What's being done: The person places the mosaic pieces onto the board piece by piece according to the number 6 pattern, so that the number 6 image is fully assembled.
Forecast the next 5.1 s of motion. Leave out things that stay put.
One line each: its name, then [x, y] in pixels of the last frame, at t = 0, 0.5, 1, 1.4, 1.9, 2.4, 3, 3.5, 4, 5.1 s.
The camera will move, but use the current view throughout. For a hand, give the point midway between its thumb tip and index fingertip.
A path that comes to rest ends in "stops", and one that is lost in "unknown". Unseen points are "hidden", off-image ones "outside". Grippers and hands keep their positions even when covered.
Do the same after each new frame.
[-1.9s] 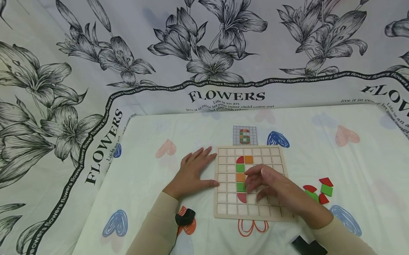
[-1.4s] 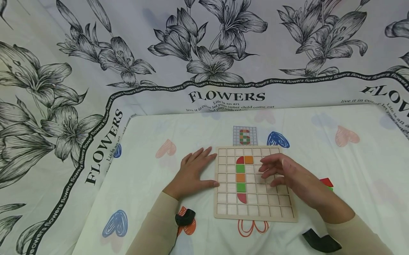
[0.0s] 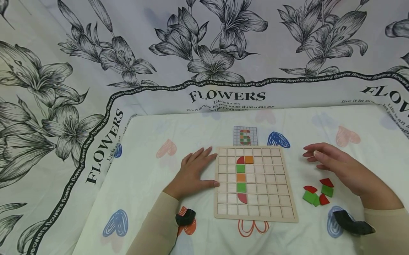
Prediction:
red quarter-circle mosaic piece: [327, 182] [327, 182] [326, 182] [321, 179] [317, 173] [306, 174] [299, 167] [290, 166] [280, 165] [259, 160]
right hand: [307, 153] [320, 159] [320, 174] [317, 181] [310, 177] [303, 171] [297, 167] [287, 165] [278, 164] [255, 159]

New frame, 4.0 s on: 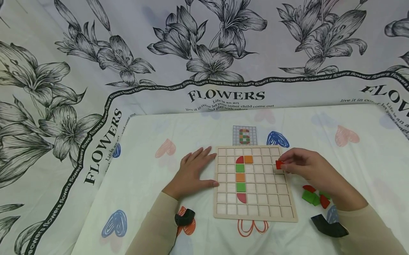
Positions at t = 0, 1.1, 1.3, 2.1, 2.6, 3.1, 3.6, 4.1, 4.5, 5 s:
red quarter-circle mosaic piece: [279, 165] [259, 159] stops
green square mosaic piece: [308, 196] [308, 196] [308, 196] [308, 196] [308, 196] [308, 196] [308, 196] [308, 196] [307, 195] [305, 188]
right hand: [277, 164] [254, 159] [253, 158] [253, 154] [264, 142] [283, 143] [304, 148] [306, 166] [300, 186] [299, 186]

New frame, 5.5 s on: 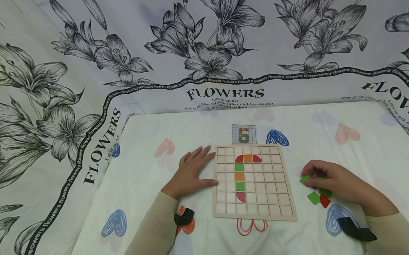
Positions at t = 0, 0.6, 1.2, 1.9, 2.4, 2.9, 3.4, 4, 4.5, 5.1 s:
green square mosaic piece: [305, 179] [308, 171] [303, 170] [294, 171] [282, 176] [271, 178] [260, 175] [251, 173] [250, 177] [250, 176]
right hand: [302, 179] [304, 172] [301, 169] [294, 170] [281, 175] [269, 177] [258, 174] [248, 172] [246, 176] [246, 172]

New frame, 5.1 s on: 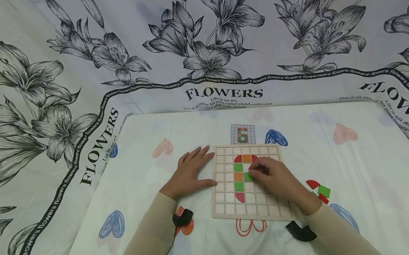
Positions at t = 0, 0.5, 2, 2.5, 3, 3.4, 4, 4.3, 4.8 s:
right hand: [245, 173] [245, 170] [263, 150] [272, 148] [284, 150] [296, 150] [313, 154] [310, 161] [302, 185]

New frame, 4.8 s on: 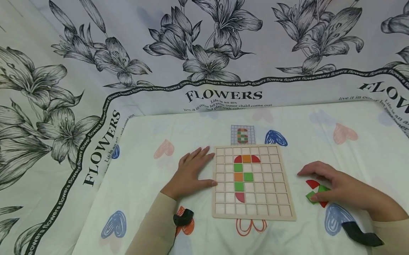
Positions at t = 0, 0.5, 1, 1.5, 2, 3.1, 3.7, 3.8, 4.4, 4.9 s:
green square mosaic piece: [311, 197] [312, 196] [308, 186] [311, 180] [312, 174] [310, 171] [304, 172] [303, 174] [296, 178] [290, 180]
right hand: [301, 187] [302, 193] [303, 188] [308, 181] [308, 175] [309, 171] [304, 171] [302, 171] [296, 176] [287, 179]

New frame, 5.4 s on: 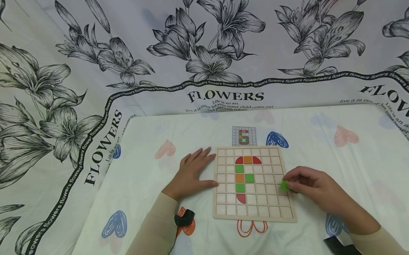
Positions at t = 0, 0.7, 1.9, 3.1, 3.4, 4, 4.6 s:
green square mosaic piece: [286, 186] [275, 188] [255, 196] [251, 199] stops
right hand: [283, 184] [271, 187] [250, 195] [248, 195] [251, 189] [258, 178] [268, 172]

